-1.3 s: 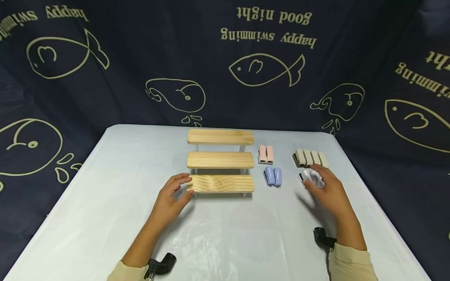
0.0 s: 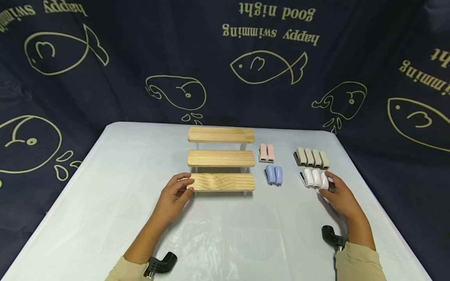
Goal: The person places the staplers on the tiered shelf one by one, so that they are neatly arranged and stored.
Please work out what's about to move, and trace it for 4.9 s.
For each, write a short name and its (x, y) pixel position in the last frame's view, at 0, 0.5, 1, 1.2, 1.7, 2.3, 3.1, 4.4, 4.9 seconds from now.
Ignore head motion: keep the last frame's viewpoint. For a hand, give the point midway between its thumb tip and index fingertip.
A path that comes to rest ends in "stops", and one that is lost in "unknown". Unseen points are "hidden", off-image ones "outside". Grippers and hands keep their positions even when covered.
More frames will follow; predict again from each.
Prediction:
white mini stapler: (323, 180) (324, 181) (323, 182) (323, 182) (323, 183) (323, 183) (327, 181) (286, 171) (267, 167)
right hand: (326, 182) (325, 185) (326, 184) (325, 184) (325, 184) (325, 184) (331, 181) (286, 173) (267, 169)

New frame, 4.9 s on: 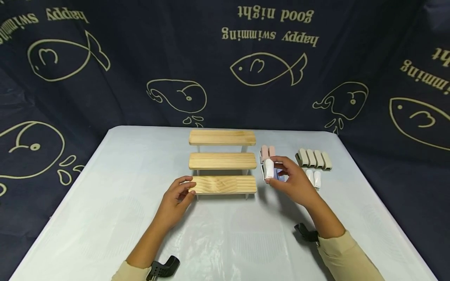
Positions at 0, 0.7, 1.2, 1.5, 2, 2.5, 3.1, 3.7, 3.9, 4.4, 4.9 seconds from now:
white mini stapler: (268, 169) (245, 164) (234, 157) (226, 152) (216, 145) (206, 139) (198, 134) stops
right hand: (269, 171) (246, 166) (233, 157) (225, 153) (215, 146) (204, 139) (196, 133) (194, 130) (195, 130) (195, 131) (201, 133)

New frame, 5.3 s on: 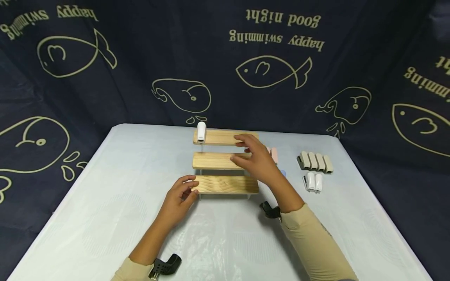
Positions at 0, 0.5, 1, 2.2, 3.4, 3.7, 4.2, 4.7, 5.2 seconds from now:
white mini stapler: (318, 183) (318, 183) (318, 183) (319, 183) (319, 186) (321, 184) (323, 181) (315, 180) (300, 181)
right hand: (233, 147) (284, 164) (321, 176) (319, 184) (321, 186) (324, 183) (325, 180) (315, 181) (301, 180)

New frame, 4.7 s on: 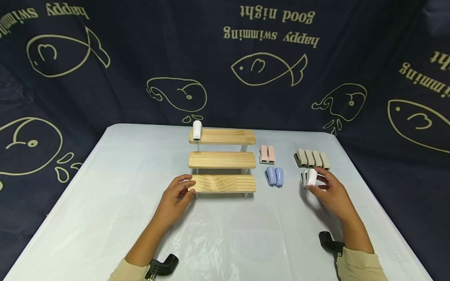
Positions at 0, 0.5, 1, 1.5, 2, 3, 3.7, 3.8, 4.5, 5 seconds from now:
white mini stapler: (311, 178) (296, 178) (281, 170) (267, 158) (252, 149) (226, 138) (213, 132) (212, 133) (209, 131) (208, 130)
right hand: (312, 179) (298, 178) (282, 170) (267, 158) (253, 148) (225, 137) (211, 132) stops

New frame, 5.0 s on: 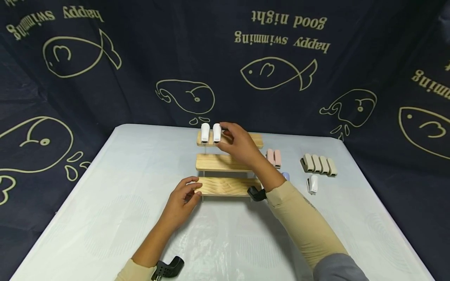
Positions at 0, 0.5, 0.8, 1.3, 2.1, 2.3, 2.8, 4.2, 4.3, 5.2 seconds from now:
white mini stapler: (313, 184) (313, 184) (313, 184) (313, 184) (313, 184) (313, 185) (312, 185) (312, 182) (311, 180) (299, 173)
right hand: (218, 134) (248, 144) (282, 156) (319, 172) (314, 183) (314, 184) (313, 183) (313, 181) (312, 180) (299, 173)

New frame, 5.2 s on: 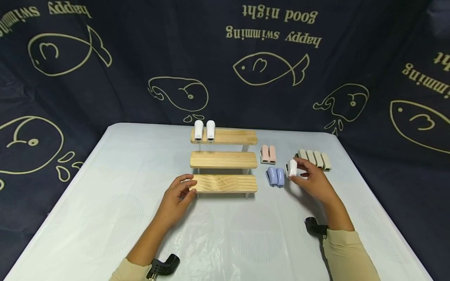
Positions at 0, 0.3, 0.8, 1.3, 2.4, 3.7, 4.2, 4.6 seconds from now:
white mini stapler: (292, 169) (289, 169) (285, 168) (280, 168) (263, 151) (227, 133) (223, 131) (222, 131)
right hand: (293, 168) (291, 169) (286, 169) (281, 169) (264, 152) (227, 132) (222, 130) (222, 130)

